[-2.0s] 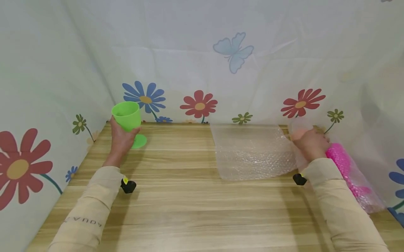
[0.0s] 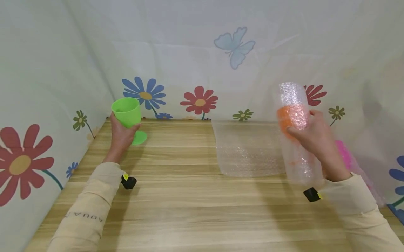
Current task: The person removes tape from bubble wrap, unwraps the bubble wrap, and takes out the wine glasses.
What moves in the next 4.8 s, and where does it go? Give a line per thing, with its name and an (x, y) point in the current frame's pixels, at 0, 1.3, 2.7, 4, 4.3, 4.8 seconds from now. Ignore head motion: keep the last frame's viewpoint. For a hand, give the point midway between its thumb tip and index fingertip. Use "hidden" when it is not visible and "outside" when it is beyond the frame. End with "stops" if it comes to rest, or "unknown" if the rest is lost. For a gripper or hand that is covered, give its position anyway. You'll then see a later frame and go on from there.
orange plastic wine glass: (295, 131) (243, 151) (200, 175) (193, 182) (193, 182) (186, 180)
clear bubble wrap sheet: (299, 135) (247, 157) (204, 183) (197, 191) (196, 192) (189, 189)
left hand: (127, 116) (128, 116) (131, 133) (182, 172) (182, 171) (175, 168)
right hand: (292, 119) (243, 140) (200, 161) (196, 170) (195, 170) (190, 174)

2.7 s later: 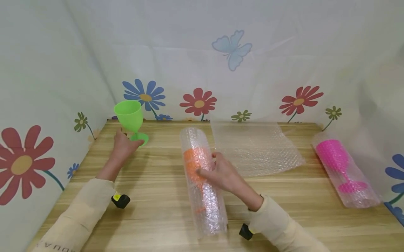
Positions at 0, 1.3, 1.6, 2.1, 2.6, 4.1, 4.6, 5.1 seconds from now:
orange plastic wine glass: (199, 174) (193, 182) (193, 182) (186, 180) (186, 175) stops
clear bubble wrap sheet: (203, 182) (196, 190) (196, 191) (189, 189) (188, 184) stops
left hand: (132, 134) (181, 172) (181, 171) (175, 168) (181, 170) stops
right hand: (200, 161) (196, 170) (195, 170) (190, 174) (187, 187) (188, 181) (189, 183) (192, 181)

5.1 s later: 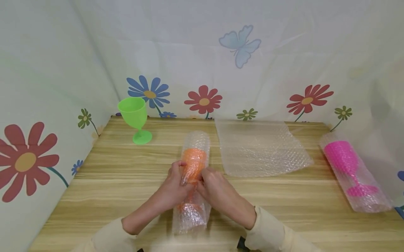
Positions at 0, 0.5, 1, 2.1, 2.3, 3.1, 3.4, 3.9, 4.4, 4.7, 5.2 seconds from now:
orange plastic wine glass: (193, 174) (192, 175) (192, 174) (193, 174) (193, 174) (192, 177) (193, 177) (192, 178) (190, 178) (189, 178) (182, 177)
clear bubble wrap sheet: (193, 183) (193, 183) (193, 183) (195, 183) (195, 184) (193, 186) (193, 186) (193, 187) (190, 187) (189, 187) (186, 188)
left hand: (186, 172) (184, 174) (185, 170) (192, 162) (192, 162) (190, 163) (191, 163) (192, 162) (195, 163) (192, 163) (190, 164)
right hand: (196, 182) (198, 179) (199, 175) (201, 167) (201, 167) (202, 167) (201, 166) (201, 165) (200, 163) (202, 164) (199, 167)

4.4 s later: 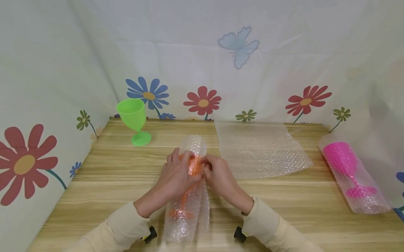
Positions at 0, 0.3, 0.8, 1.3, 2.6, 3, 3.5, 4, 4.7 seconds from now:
orange plastic wine glass: (189, 180) (188, 180) (181, 178) (179, 177) (166, 177) (164, 176) (159, 176) (155, 177) (154, 177)
clear bubble wrap sheet: (189, 189) (188, 189) (185, 190) (184, 189) stops
left hand: (194, 165) (191, 164) (189, 166) (187, 168) (175, 169) (170, 167) (166, 168) (160, 170) (155, 172)
right hand: (200, 164) (201, 166) (198, 168) (204, 169) (205, 168) (205, 168) (205, 168) (205, 167) (210, 166)

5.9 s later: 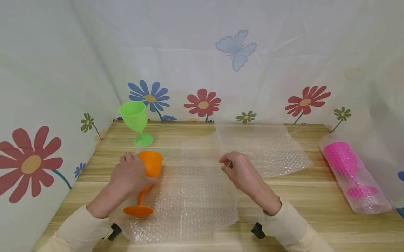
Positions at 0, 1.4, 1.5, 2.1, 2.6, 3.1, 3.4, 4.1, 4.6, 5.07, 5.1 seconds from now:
orange plastic wine glass: (146, 176) (141, 174) (141, 174) (142, 175) (142, 176) (140, 169) (141, 162) (146, 144) (152, 134) (153, 129) (153, 128)
clear bubble wrap sheet: (181, 190) (181, 187) (182, 187) (180, 187) (180, 188) (182, 188) (182, 187) (189, 193) (199, 196) (211, 192) (212, 191)
left hand: (145, 170) (143, 165) (143, 164) (144, 162) (143, 164) (139, 156) (140, 153) (143, 138) (148, 130) (149, 125) (149, 125)
right hand: (217, 165) (219, 160) (219, 160) (218, 162) (217, 163) (219, 164) (220, 165) (223, 165) (232, 162) (242, 160) (243, 160)

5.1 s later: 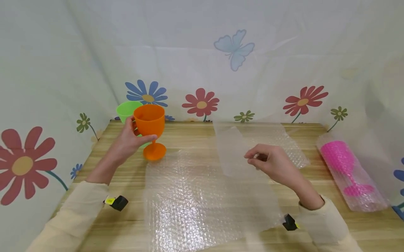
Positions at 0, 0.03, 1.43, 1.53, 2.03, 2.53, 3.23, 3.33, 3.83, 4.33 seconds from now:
orange plastic wine glass: (151, 129) (151, 128) (162, 126) stops
clear bubble wrap sheet: (211, 193) (212, 192) (238, 178) (241, 176) (255, 164) (263, 154) (269, 146) stops
left hand: (147, 125) (147, 125) (157, 124) stops
right hand: (242, 160) (243, 160) (275, 147) (277, 146) (293, 136) (301, 129) (300, 125) (300, 124) (295, 124) (293, 125)

